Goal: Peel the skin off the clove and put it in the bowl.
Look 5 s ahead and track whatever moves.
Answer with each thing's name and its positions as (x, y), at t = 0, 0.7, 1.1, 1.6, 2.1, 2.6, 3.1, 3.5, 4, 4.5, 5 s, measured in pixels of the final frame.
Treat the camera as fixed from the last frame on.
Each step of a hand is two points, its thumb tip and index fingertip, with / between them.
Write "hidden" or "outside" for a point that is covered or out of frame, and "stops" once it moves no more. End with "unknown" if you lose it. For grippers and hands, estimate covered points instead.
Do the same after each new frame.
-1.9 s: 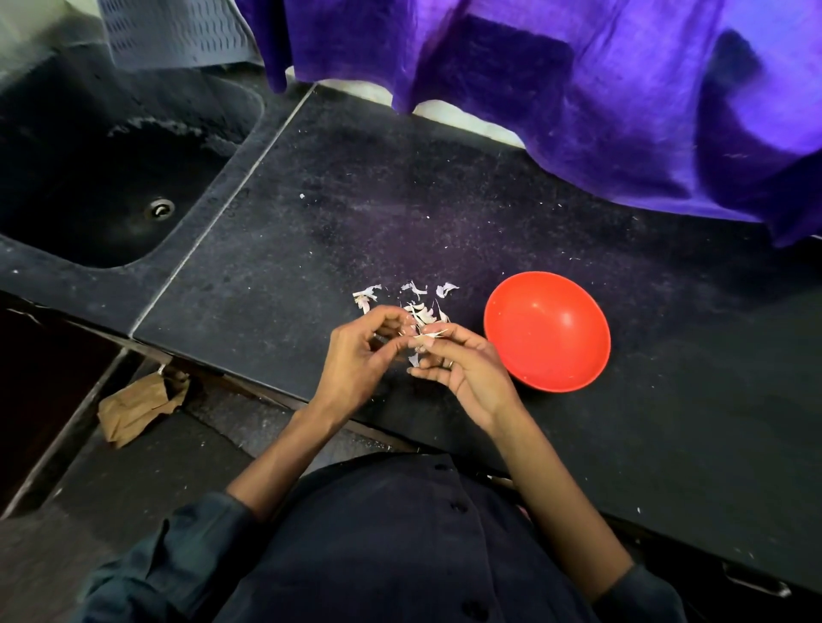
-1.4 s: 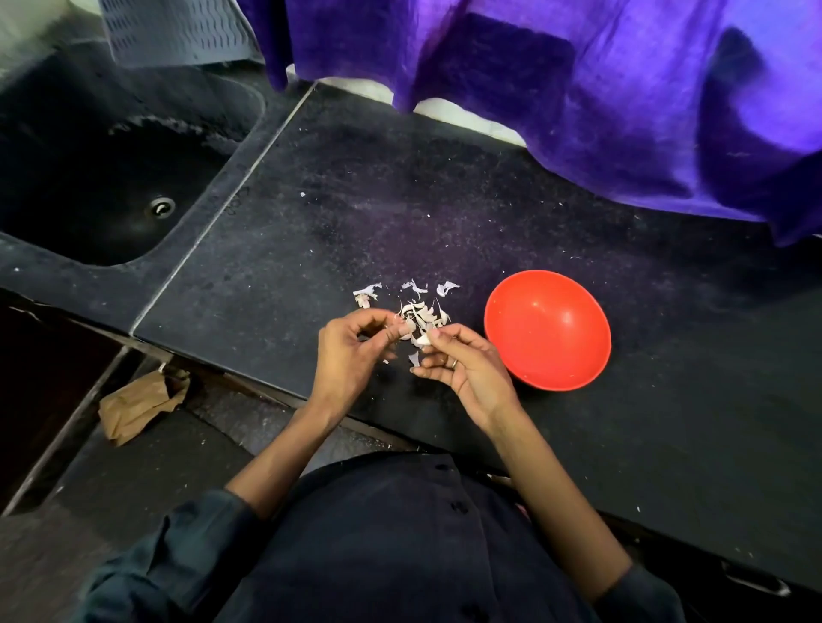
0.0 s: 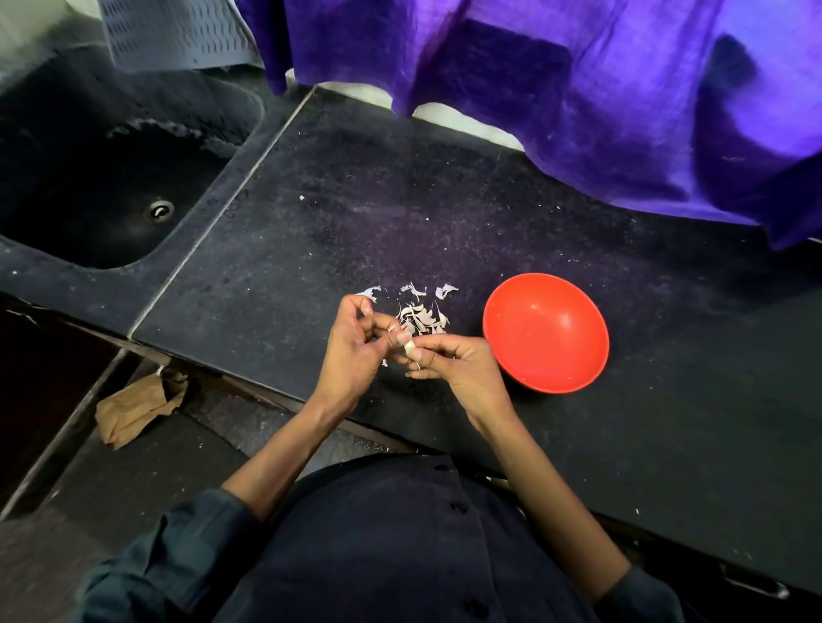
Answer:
small pale garlic clove: (410, 346) (410, 348) (412, 344) (420, 336) (428, 346) (429, 346) (418, 345) (413, 341) (412, 338) (418, 341) (418, 333)
left hand: (399, 333)/(372, 315) (397, 335)/(386, 325) (404, 330)/(389, 323) (416, 336)/(388, 309) (393, 336)/(369, 316) (390, 340)/(388, 321) (411, 339)/(395, 315) (401, 336)/(373, 321) (394, 333)/(372, 322) (384, 319)/(363, 314) (406, 330)/(389, 301)
right hand: (411, 350)/(406, 341) (410, 355)/(406, 342) (412, 347)/(409, 339) (419, 343)/(418, 334) (430, 348)/(425, 342) (432, 350)/(427, 341) (414, 348)/(414, 337) (413, 344)/(408, 336) (411, 342)/(411, 330) (419, 343)/(417, 335) (426, 339)/(420, 330)

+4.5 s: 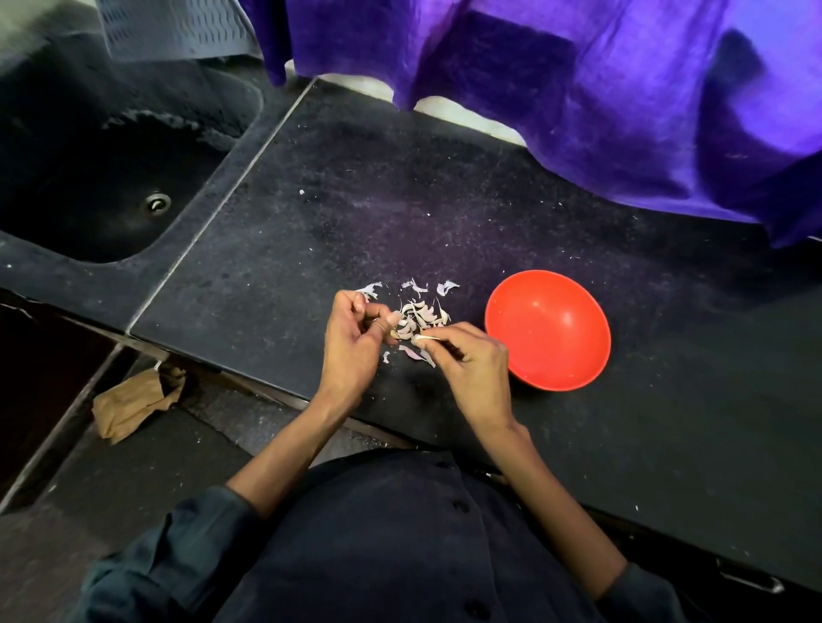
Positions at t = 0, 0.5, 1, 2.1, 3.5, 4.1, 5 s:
left hand: (387, 316)/(365, 311) (408, 327)/(392, 298) (412, 335)/(393, 315) (399, 322)/(398, 311) (400, 324)/(378, 317) (392, 327)/(366, 319) (414, 332)/(389, 314)

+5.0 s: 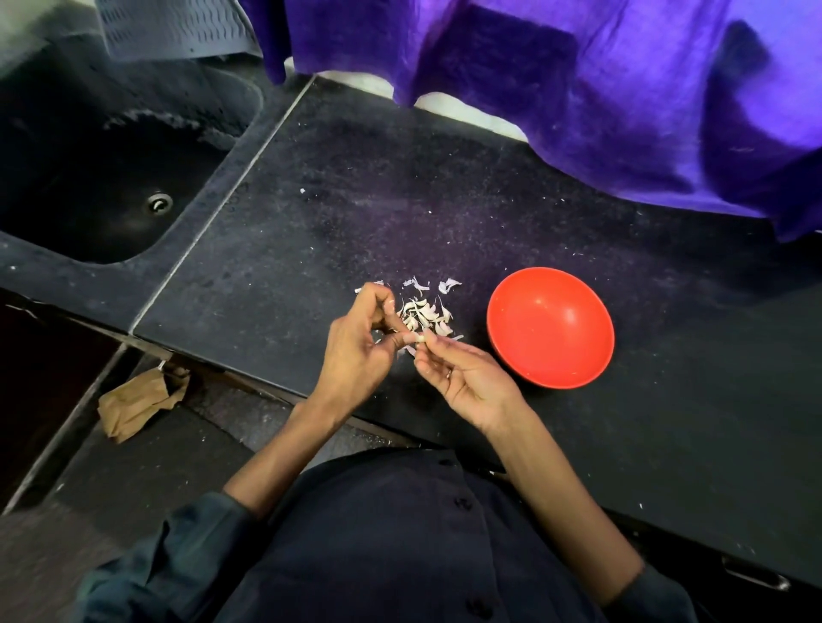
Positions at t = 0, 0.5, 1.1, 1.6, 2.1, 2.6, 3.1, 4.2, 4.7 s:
small pale garlic clove: (420, 338) (410, 346) (430, 333) (436, 326) (425, 338) (422, 342) (432, 332) stops
left hand: (416, 330)/(390, 313) (400, 340)/(374, 310) (406, 330)/(404, 321) (425, 331)/(427, 318) (417, 331)/(410, 301) (410, 337)/(392, 312) (420, 328)/(427, 321) (405, 325)/(416, 329) (414, 332)/(413, 310)
right hand: (425, 342)/(418, 340) (417, 347)/(416, 339) (439, 339)/(436, 329) (446, 329)/(438, 326) (427, 339)/(423, 337) (428, 344)/(424, 332) (440, 334)/(435, 329) (436, 338)/(431, 333) (434, 340)/(431, 330)

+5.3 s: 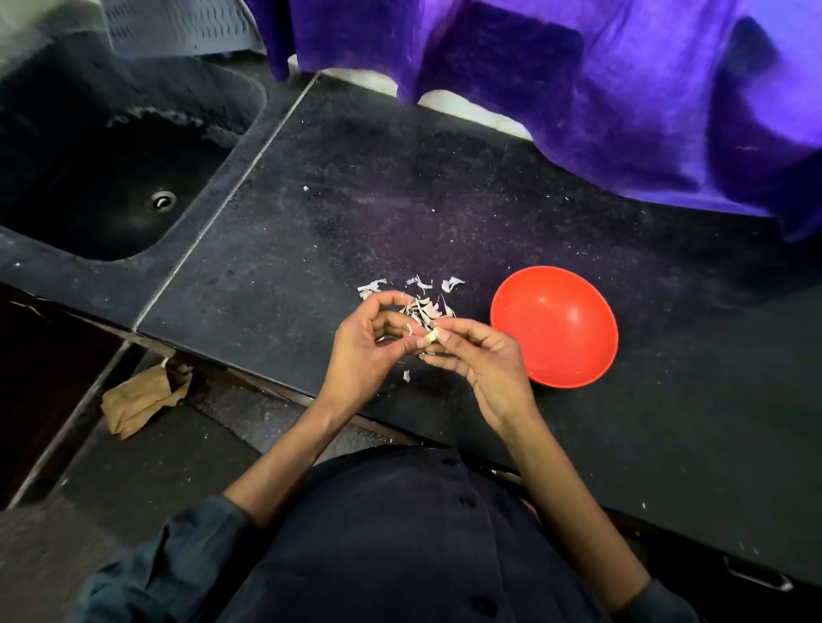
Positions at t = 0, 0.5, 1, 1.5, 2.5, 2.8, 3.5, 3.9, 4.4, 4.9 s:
left hand: (429, 342)/(413, 302) (423, 335)/(414, 288) (410, 333)/(403, 312) (406, 328)/(413, 315) (406, 329)/(419, 305) (417, 322)/(414, 323) (424, 324)/(406, 304) (416, 322)/(395, 307) (429, 326)/(403, 307) (422, 327)/(399, 307)

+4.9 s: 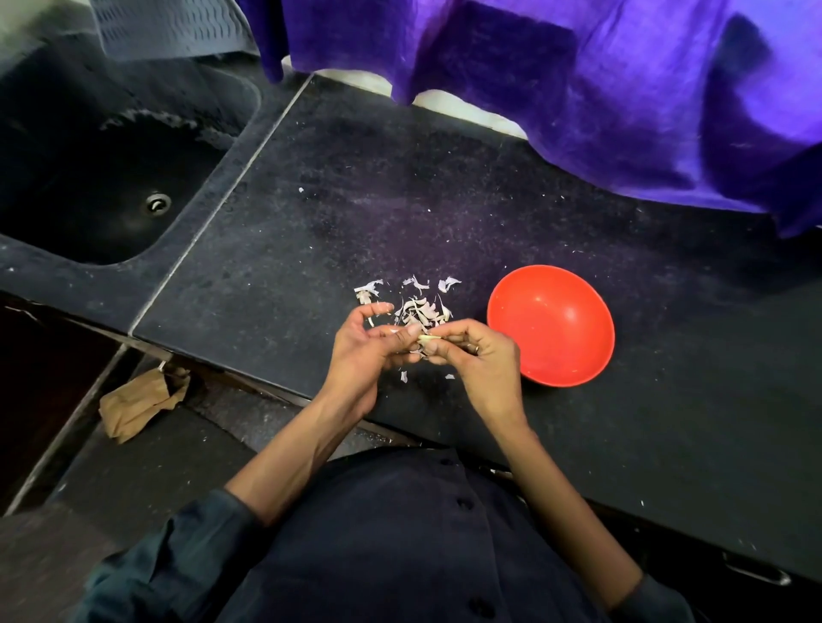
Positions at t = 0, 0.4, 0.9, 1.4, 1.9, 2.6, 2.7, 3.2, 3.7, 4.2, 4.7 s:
small pale garlic clove: (426, 339) (428, 342) (488, 349) (539, 343) (549, 337) stops
left hand: (419, 328)/(395, 308) (413, 333)/(411, 324) (471, 343)/(476, 321) (470, 329)/(475, 310) (392, 361)/(403, 345) (376, 359)/(385, 344) (384, 355)/(389, 344) (415, 340)/(403, 324) (413, 330)/(399, 328) (415, 336)/(417, 330) (408, 337)/(418, 334)
right hand: (426, 345)/(429, 333) (430, 346)/(434, 338) (497, 353)/(494, 343) (553, 346)/(548, 321) (445, 393)/(439, 373) (417, 350)/(420, 349) (416, 352)/(421, 351) (423, 358)/(418, 350) (425, 359)/(416, 349) (426, 357)/(422, 351) (427, 350)/(416, 343)

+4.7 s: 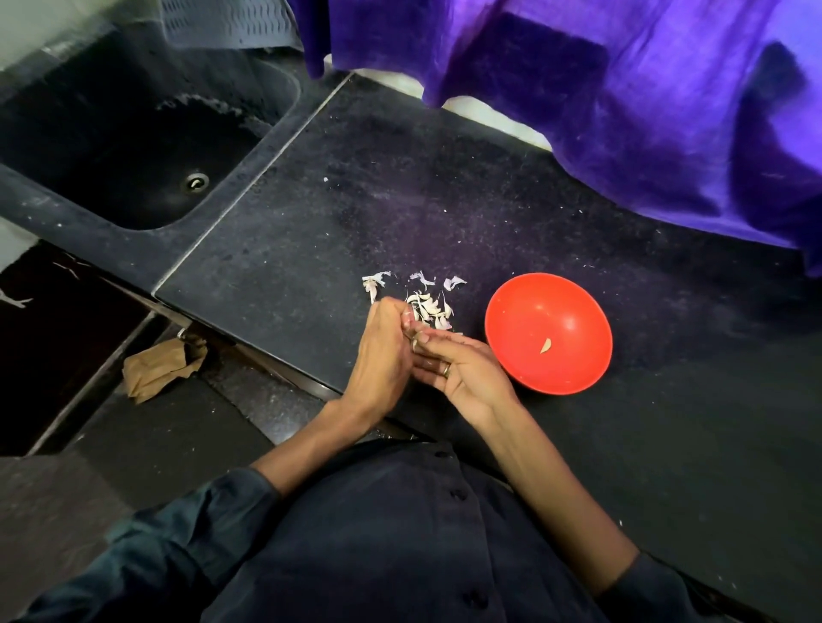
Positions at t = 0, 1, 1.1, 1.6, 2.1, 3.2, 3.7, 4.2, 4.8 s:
garlic clove with papery skin: (415, 342) (425, 328) (427, 327) (419, 332) (423, 326) (421, 325) (421, 323) (416, 317) (416, 325)
left hand: (401, 324)/(410, 322) (413, 324)/(405, 304) (417, 326)/(407, 304) (405, 337)/(383, 311) (415, 328)/(396, 310) (422, 316)/(400, 295) (412, 324)/(404, 306) (406, 321)/(396, 303) (412, 325)/(392, 297)
right hand: (418, 339)/(408, 331) (432, 331)/(431, 324) (435, 330)/(435, 324) (425, 329)/(428, 325) (431, 325)/(429, 319) (427, 328)/(425, 324) (426, 329)/(422, 325) (431, 332)/(426, 326) (423, 325)/(418, 312)

